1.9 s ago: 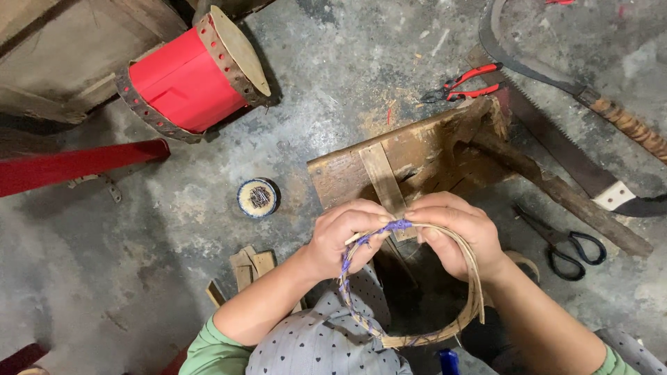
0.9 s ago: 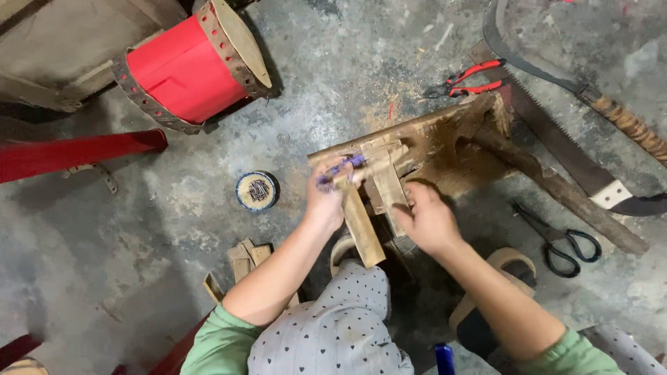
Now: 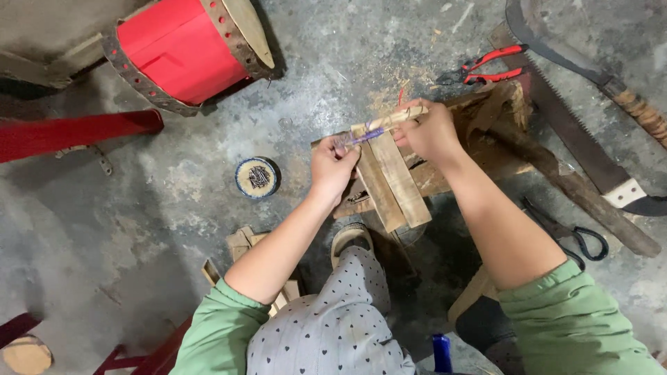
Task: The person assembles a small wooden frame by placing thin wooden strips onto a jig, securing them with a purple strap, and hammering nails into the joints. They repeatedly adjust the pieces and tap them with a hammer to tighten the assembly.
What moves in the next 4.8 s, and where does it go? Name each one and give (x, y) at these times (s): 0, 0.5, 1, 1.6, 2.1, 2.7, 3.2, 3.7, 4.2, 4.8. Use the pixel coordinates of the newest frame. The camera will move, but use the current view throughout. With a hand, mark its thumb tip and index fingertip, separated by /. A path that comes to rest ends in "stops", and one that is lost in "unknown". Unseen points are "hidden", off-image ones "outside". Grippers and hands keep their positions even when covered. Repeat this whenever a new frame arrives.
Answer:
bamboo hoop with purple binding and attached slat: (380, 127) (383, 141) (384, 150) (384, 145) (385, 145) (389, 145) stops
pale wooden slat: (399, 180) (399, 180) (388, 191) stops
claw hammer with wooden handle: (558, 172) (558, 172) (558, 172) (558, 172) (558, 172) (558, 172) (558, 172) (558, 172) (558, 172) (557, 190)
left hand: (357, 149)/(347, 145) (362, 159)/(353, 140) (363, 159)/(366, 138) (359, 162)/(363, 138) (361, 161)/(365, 136) (368, 161)/(367, 138) (371, 153)/(373, 136) (378, 157)/(380, 137) (375, 152)/(375, 138) (375, 150)/(374, 146)
right hand: (405, 125)/(396, 112) (401, 132)/(404, 112) (392, 200)/(402, 183) (416, 159)/(407, 137) (417, 151)/(406, 137) (410, 141)/(409, 134) (414, 138)/(411, 133) (418, 142)/(409, 133) (431, 156)/(443, 138) (525, 168)/(551, 154)

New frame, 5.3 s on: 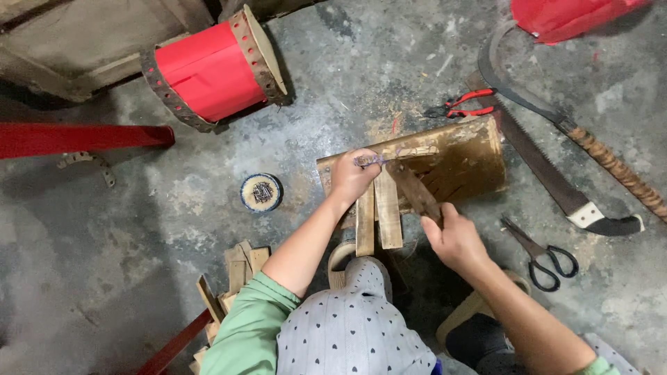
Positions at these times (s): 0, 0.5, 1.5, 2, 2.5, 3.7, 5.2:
bamboo hoop with purple binding and attached slat: (392, 157) (396, 155) (396, 156) (397, 155) (398, 153) (389, 186) (375, 157)
pale wooden slat: (388, 205) (388, 205) (388, 205) (388, 205) (388, 205) (387, 197) (368, 201)
claw hammer with wooden handle: (427, 206) (421, 199) (424, 203) (423, 197) (425, 199) (505, 197) (520, 205)
left hand: (379, 170)/(378, 160) (380, 171)/(379, 160) (378, 168)/(378, 160) (377, 169)/(378, 158) (378, 166)/(378, 156) (376, 170)/(369, 151) (359, 162)/(351, 143)
right hand: (423, 221)/(439, 215) (416, 213)/(432, 210) (417, 220)/(437, 211) (419, 213)/(434, 209) (418, 217)/(440, 211) (486, 182)/(506, 168) (412, 169)/(413, 147)

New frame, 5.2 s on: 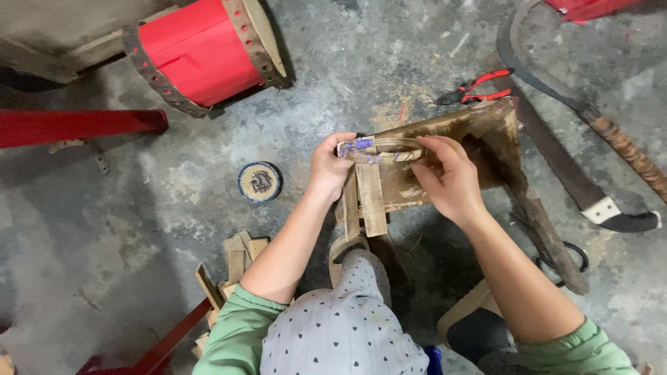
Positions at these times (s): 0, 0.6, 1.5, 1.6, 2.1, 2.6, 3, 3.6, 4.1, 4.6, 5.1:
bamboo hoop with purple binding and attached slat: (379, 150) (379, 150) (377, 149) (376, 151) (377, 152) (377, 152) (385, 151) (393, 150) (392, 152) (388, 149) (397, 153)
pale wooden slat: (371, 195) (372, 193) (375, 195) (373, 195) (373, 197) (376, 197) (381, 196) (361, 185) (368, 174) (349, 179) (353, 181)
tan wooden slat: (260, 248) (260, 248) (260, 248) (260, 248) (260, 248) (260, 248) (260, 248) (260, 248) (260, 248) (260, 248) (259, 264)
claw hammer with wooden handle: (529, 205) (529, 205) (529, 205) (529, 205) (533, 202) (578, 205) (566, 227) stops
left hand: (362, 153)/(354, 133) (286, 169)/(278, 158) (359, 175)/(334, 145) (358, 174)/(333, 143) (360, 186)/(338, 164) (361, 188)/(332, 161) (386, 192)/(340, 152) (352, 167)/(354, 130) (364, 195)/(361, 141) (224, 260)/(215, 256) (275, 258)/(241, 254)
right hand: (419, 164)/(421, 140) (420, 154)/(417, 137) (421, 160)/(420, 134) (450, 153)/(456, 124) (505, 183)/(530, 174) (568, 211)/(587, 216) (502, 184)/(515, 174) (385, 205)/(388, 202) (418, 178)/(419, 166) (411, 184)/(417, 168) (422, 189)/(426, 175)

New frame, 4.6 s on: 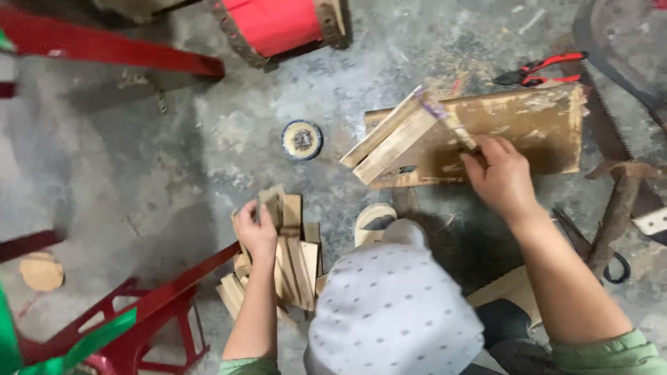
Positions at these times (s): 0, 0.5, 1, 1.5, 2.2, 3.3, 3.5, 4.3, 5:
bamboo hoop with purple binding and attached slat: (444, 118) (453, 123) (449, 123) (450, 122) (457, 122) (462, 127) stops
pale wooden slat: (397, 145) (402, 147) (399, 148) (400, 141) (401, 143) (409, 139) stops
tan wooden slat: (292, 217) (293, 218) (286, 221) (395, 184) (433, 153) (431, 151) (430, 152) (434, 151) (439, 149)
left hand: (263, 208)/(255, 202) (308, 217)/(277, 207) (296, 220)/(271, 208) (402, 195)/(399, 176) (438, 160)/(444, 149) (403, 183)/(417, 165) (399, 184)/(414, 165) (418, 178)/(430, 164) (420, 175)/(429, 162)
right hand: (462, 157)/(472, 141) (473, 164)/(480, 150) (469, 159)/(473, 147) (469, 157)/(473, 146) (476, 160)/(479, 149) (479, 166)/(484, 156) (479, 168)/(484, 158) (479, 169)/(485, 162) (483, 170)/(489, 164)

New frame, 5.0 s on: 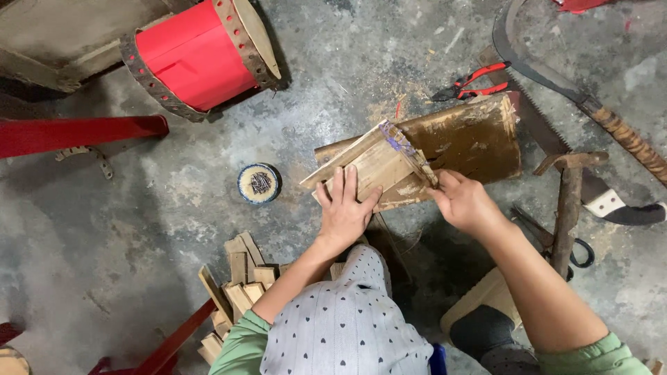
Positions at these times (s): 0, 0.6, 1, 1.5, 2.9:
tan wooden slat: (382, 179) (380, 179) (378, 182) (371, 187) (371, 187)
left hand: (374, 202)/(380, 188) (374, 202)/(381, 188) (369, 202)/(373, 190) (263, 187)/(258, 188) (357, 196)/(362, 177)
right hand: (430, 189)/(436, 181) (420, 190)/(428, 181) stops

